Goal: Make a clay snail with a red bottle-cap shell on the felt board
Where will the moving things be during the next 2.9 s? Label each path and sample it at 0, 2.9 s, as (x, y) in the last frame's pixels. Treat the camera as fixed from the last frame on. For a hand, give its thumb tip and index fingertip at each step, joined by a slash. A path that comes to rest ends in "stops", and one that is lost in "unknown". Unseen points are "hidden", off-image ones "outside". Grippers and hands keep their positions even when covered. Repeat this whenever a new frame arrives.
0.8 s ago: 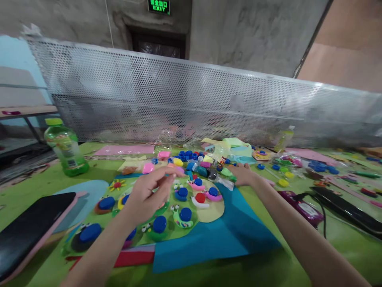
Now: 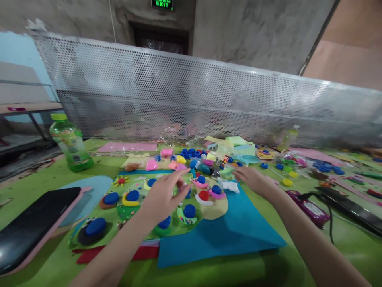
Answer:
bag of light green clay: (226, 172) (165, 186)
left hand: (191, 187)/(192, 171) (162, 167)/(170, 165)
right hand: (230, 177)/(229, 175) (229, 145)/(230, 143)

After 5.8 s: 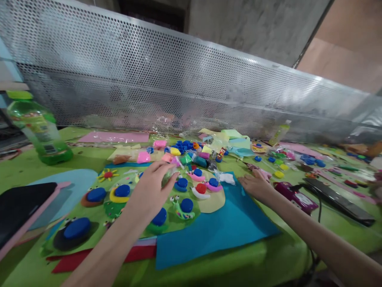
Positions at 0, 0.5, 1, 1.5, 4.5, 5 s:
right hand: (238, 187)/(237, 184) (237, 185)/(240, 183) (262, 187)/(267, 193) (265, 209)/(273, 218) unknown

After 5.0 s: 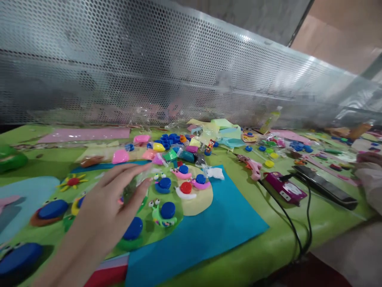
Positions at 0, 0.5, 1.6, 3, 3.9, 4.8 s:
bag of light green clay: (133, 190) (153, 201) (195, 171) (220, 216) (220, 217) (195, 201)
left hand: (151, 179)/(152, 166) (149, 174)/(156, 185) (170, 172)/(168, 150) (173, 196)/(186, 165) (168, 193)/(182, 169) (185, 213)/(166, 219)

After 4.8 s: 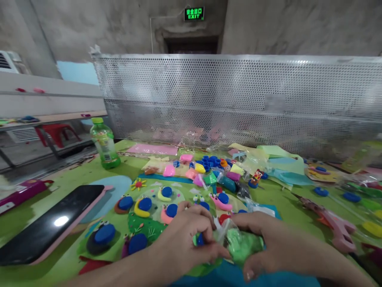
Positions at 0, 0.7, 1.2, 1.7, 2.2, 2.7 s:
bag of light green clay: (241, 243) (231, 242) (228, 235) (238, 263) outside (233, 285)
left hand: (229, 253)/(207, 250) (207, 216)/(196, 230) (207, 223)/(199, 241) (225, 254)/(212, 245) outside/(214, 286) (227, 280)/(219, 286)
right hand: (242, 285)/(231, 245) (219, 251)/(218, 241) (222, 240)/(219, 234) (228, 218)/(233, 241) outside (226, 251)/(235, 258)

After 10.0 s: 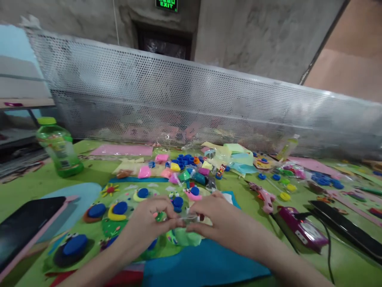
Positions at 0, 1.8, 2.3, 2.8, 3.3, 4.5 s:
bag of light green clay: (186, 236) (171, 176) (164, 181) stops
small clear bag with pale pink clay: (191, 218) hidden (231, 225) (228, 214) (192, 213) (197, 213)
left hand: (181, 216)/(171, 225) (166, 165)/(164, 165) (166, 178)/(162, 183) (162, 183)/(162, 183) (193, 216)/(191, 232) (193, 226)/(181, 238)

